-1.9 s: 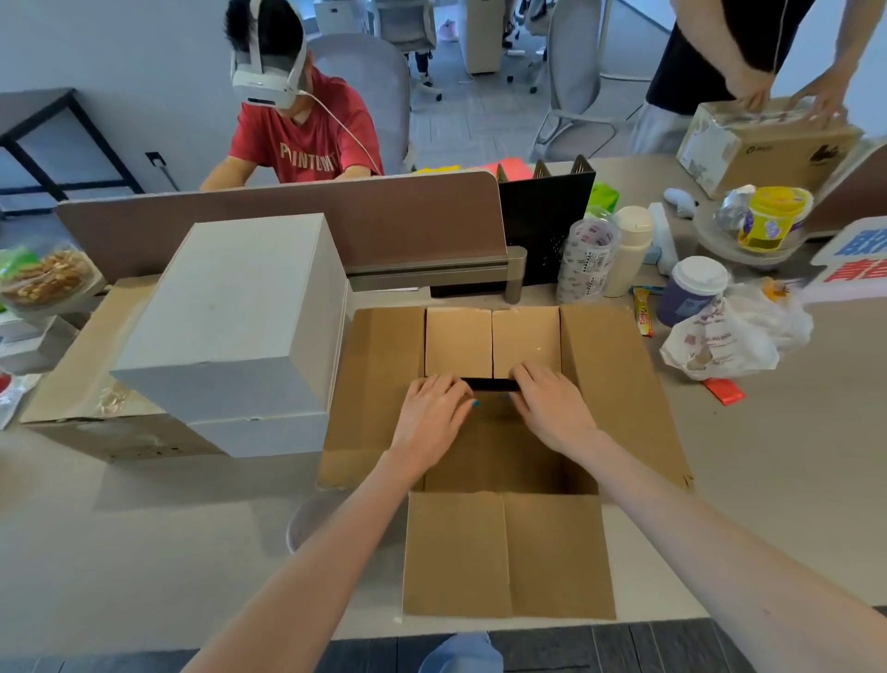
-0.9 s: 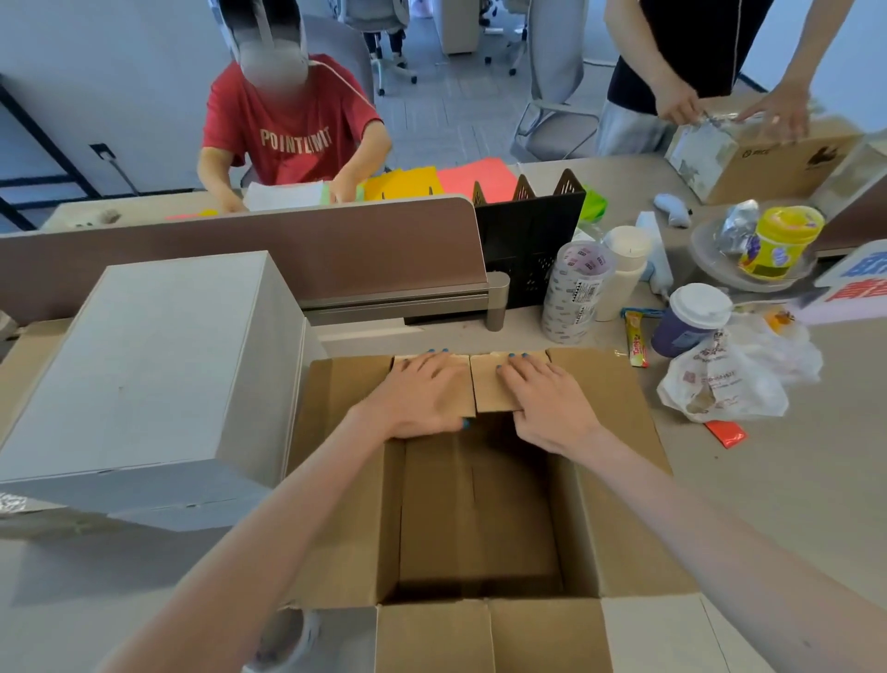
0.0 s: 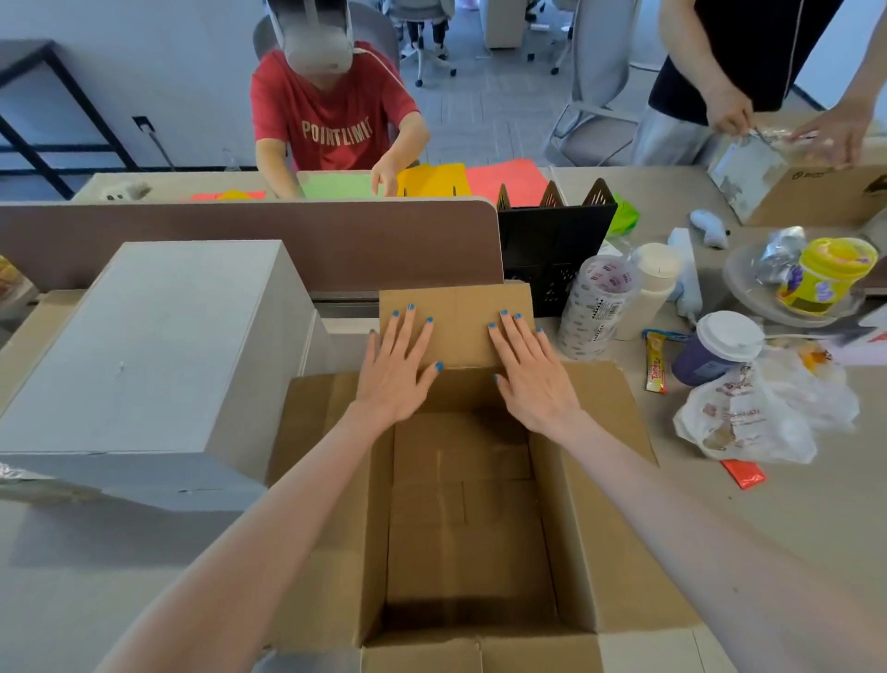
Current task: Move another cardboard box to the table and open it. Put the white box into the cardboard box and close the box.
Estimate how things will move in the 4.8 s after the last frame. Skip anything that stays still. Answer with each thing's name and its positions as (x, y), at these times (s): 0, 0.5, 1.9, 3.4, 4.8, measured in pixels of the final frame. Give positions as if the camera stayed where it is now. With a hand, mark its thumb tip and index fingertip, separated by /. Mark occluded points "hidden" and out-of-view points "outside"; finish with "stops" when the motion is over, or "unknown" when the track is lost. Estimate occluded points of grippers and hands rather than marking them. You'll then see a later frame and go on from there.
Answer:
brown cardboard box with flaps: (471, 500) (471, 504) (478, 534) stops
white box: (159, 361) (159, 361) (97, 375) outside (474, 614)
left hand: (438, 361)/(428, 317) (434, 391)/(423, 365) (59, 351)/(62, 326) (295, 488)/(282, 413) (410, 510)/(420, 457)
right hand: (497, 372)/(496, 322) (498, 405)/(495, 357) (199, 334)/(250, 308) (474, 543)/(521, 440) (507, 528)/(518, 446)

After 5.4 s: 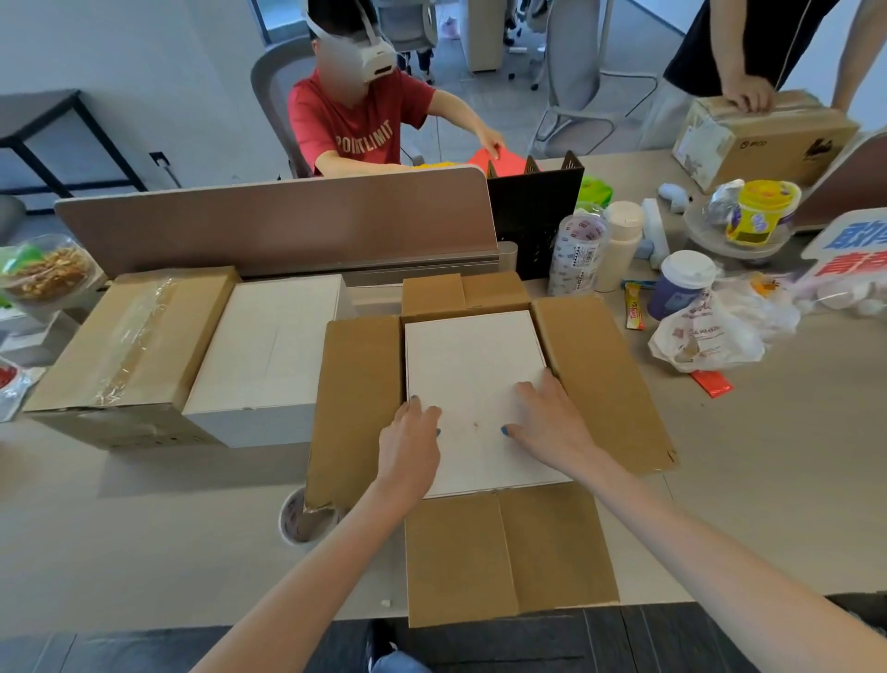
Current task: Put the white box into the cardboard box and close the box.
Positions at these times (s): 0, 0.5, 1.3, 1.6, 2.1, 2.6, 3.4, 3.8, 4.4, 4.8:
brown cardboard box with flaps: (485, 423) (485, 423) (485, 427) (481, 423) (484, 417) (500, 418) (493, 420) (484, 420) (485, 408) (481, 405)
white box: (481, 400) (479, 364) stops
left hand: (420, 424)/(433, 410) (384, 521)/(436, 478) (409, 479)/(408, 440) (407, 473)/(386, 423) (327, 425)/(318, 389) (480, 416)/(471, 393) (471, 407)/(462, 376) (357, 410)/(354, 381) (395, 354)/(389, 340) (411, 306)/(402, 298)
right hand: (506, 423)/(520, 392) (606, 487)/(543, 448) (559, 458)/(555, 419) (550, 452)/(571, 389) (545, 442)/(549, 411) (614, 425)/(638, 390) (608, 420)/(611, 368) (564, 414)/(568, 367) (500, 367)/(494, 340) (497, 307)/(496, 288)

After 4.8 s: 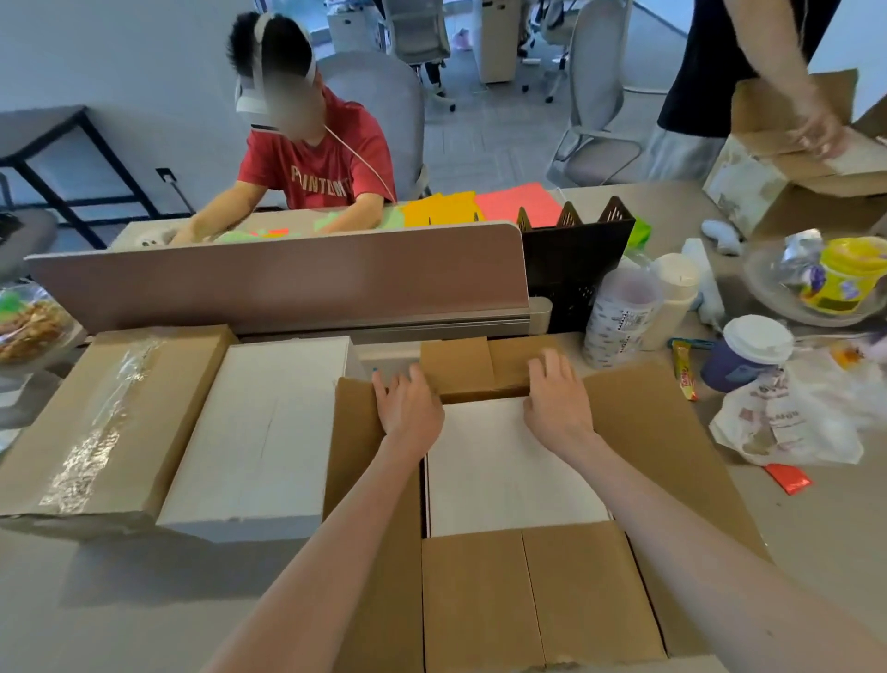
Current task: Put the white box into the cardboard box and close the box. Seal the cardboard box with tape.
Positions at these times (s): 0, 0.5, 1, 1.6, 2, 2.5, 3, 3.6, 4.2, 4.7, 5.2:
brown cardboard box with flaps: (516, 513) (518, 510) (520, 510) (520, 513) (521, 514) (526, 520) (523, 527) (526, 537) stops
roll of clear packing tape: (303, 636) (303, 636) (303, 636) (303, 636) (303, 636) (303, 636) (303, 636) (298, 640) (313, 606) (374, 525) (456, 443)
small round white cutter: (363, 631) (363, 631) (363, 631) (363, 631) (363, 631) (363, 631) (363, 631) (363, 631) (363, 631) (415, 469) (491, 396)
left hand: (432, 388)/(420, 375) (402, 363)/(422, 381) (421, 411)/(431, 392) (369, 379)/(375, 382) (426, 350)/(428, 343) (451, 429)/(468, 414) (456, 498)/(460, 450) (350, 634)/(347, 593) (327, 646)/(319, 598) (359, 550)/(334, 504) (445, 463)/(440, 457)
right hand: (535, 392)/(533, 367) (569, 334)/(559, 344) (553, 405)/(534, 381) (596, 361)/(599, 359) (538, 342)/(546, 336) (533, 404)/(525, 390) (519, 498)/(509, 447) (480, 560)/(463, 511) (429, 602)/(407, 568) (394, 531)/(401, 506) (489, 425)/(485, 424)

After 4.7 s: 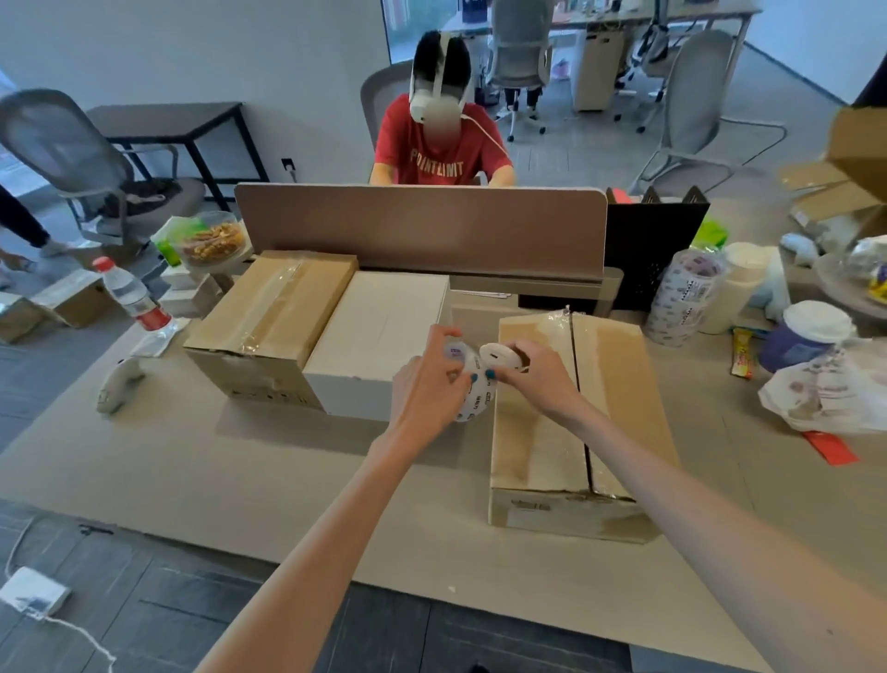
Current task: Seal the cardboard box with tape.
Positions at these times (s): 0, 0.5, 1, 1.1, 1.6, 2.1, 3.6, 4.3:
brown cardboard box with flaps: (578, 420) (578, 420) (578, 420) (578, 420) (578, 420) (576, 422) (534, 475) (529, 465)
roll of clear packing tape: (467, 382) (535, 338) (582, 346) (566, 360) (565, 374) (557, 387) (544, 405) (546, 411)
small round white cutter: (499, 357) (570, 304) (617, 304) (624, 287) (603, 296) (592, 318) (580, 371) (590, 371)
left hand: (468, 370)/(458, 331) (534, 328)/(530, 324) (597, 310)/(584, 319) (586, 314)/(571, 338) (584, 324)/(567, 345) (576, 335)/(555, 358) (573, 350)/(551, 359) (576, 353)/(552, 362)
right hand: (489, 371)/(495, 359) (569, 309)/(566, 308) (616, 300)/(618, 307) (622, 291)/(621, 294) (609, 297)/(612, 298) (596, 319)/(605, 321) (582, 373)/(582, 375) (594, 385)/(592, 374)

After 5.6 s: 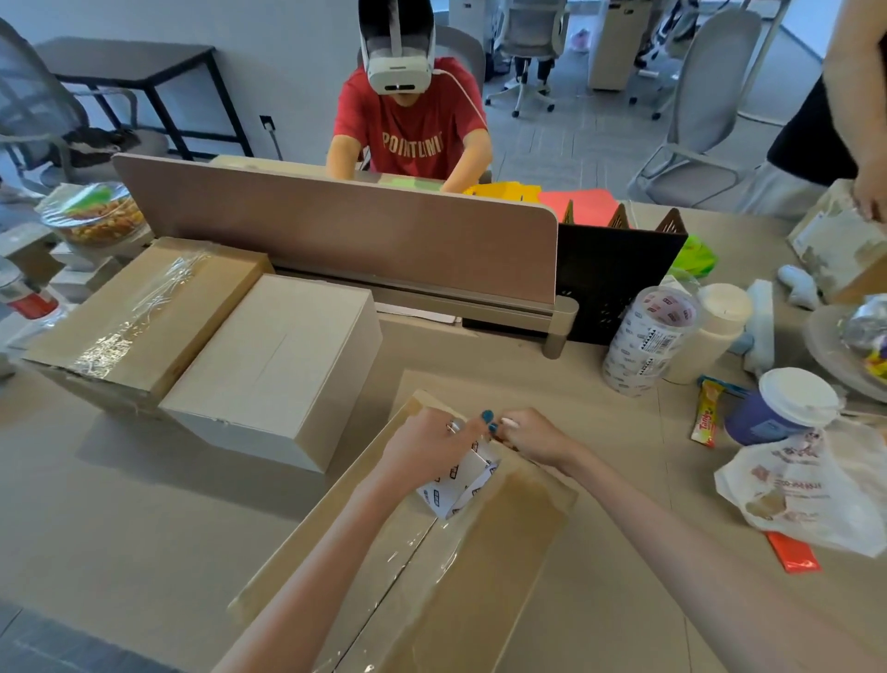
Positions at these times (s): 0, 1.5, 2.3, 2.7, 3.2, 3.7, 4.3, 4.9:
brown cardboard box with flaps: (416, 548) (436, 497) (445, 455) (445, 446) (444, 455) (439, 457) (436, 462) (428, 472)
roll of clear packing tape: (457, 476) (433, 420) (410, 431) (346, 497) (352, 513) (358, 509) (350, 516) (309, 599)
small round white cutter: (506, 423) (509, 376) (525, 355) (524, 354) (491, 340) (439, 395) (411, 430) (407, 437)
left hand: (490, 412)/(440, 440) (450, 382)/(423, 405) (435, 389)/(408, 418) (389, 452)/(353, 485) (373, 464)/(360, 493) (375, 460)/(351, 477) (357, 492)/(352, 492) (352, 533)/(295, 563)
right hand: (493, 426)/(508, 444) (485, 374)/(488, 386) (501, 350)/(506, 359) (501, 350)/(508, 358) (489, 344)/(483, 345) (436, 403)/(438, 392) (410, 434)/(411, 431) (406, 435)/(412, 432)

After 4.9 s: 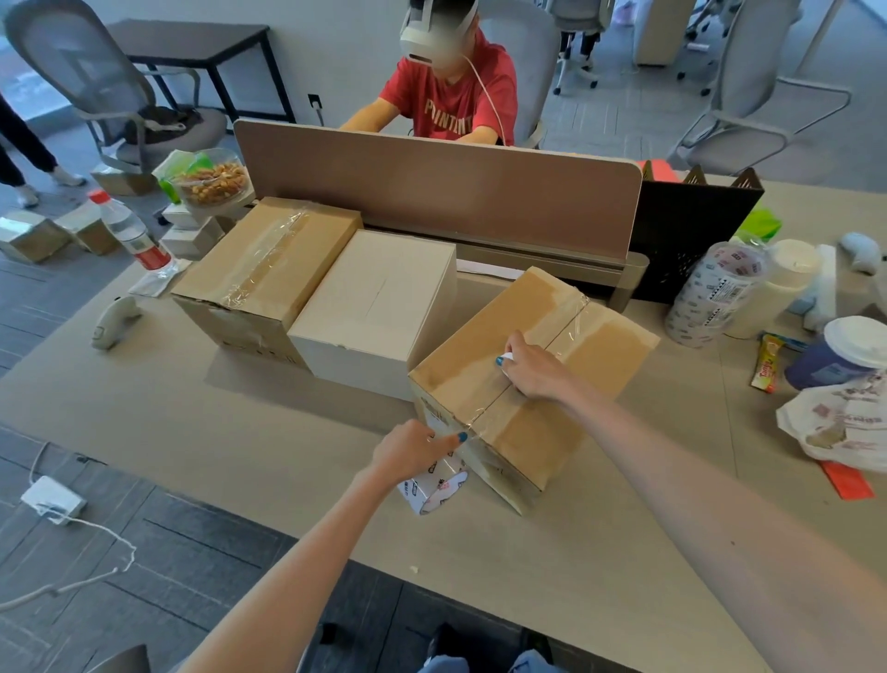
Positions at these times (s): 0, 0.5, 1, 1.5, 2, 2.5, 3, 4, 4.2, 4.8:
brown cardboard box with flaps: (534, 382) (526, 376) (524, 368) (521, 367) (515, 369) (515, 368) (516, 367) (522, 367) stops
roll of clear packing tape: (434, 480) (429, 459) (433, 436) (419, 461) (417, 462) (414, 460) (412, 454) (410, 463) (389, 476) (377, 466)
small round white cutter: (506, 359) (476, 378) (473, 371) (472, 373) (460, 395) (463, 403) (467, 412) (464, 374) (463, 373) (459, 386)
left hand: (464, 432)/(422, 452) (461, 413)/(426, 438) (452, 413)/(424, 426) (442, 419)/(407, 441) (438, 416)/(431, 418) (434, 415)/(430, 416) (431, 411)/(429, 411) (429, 417)/(427, 423) (406, 433)/(404, 443) (389, 417)/(385, 423)
right hand: (506, 357)/(510, 356) (472, 376)/(477, 374) (477, 372)/(476, 370) (477, 378)/(477, 377) (464, 394)/(472, 394) (460, 420)/(453, 396) (478, 421)/(477, 412) (451, 389)/(475, 365) (454, 388)/(475, 367) (475, 445)/(480, 394)

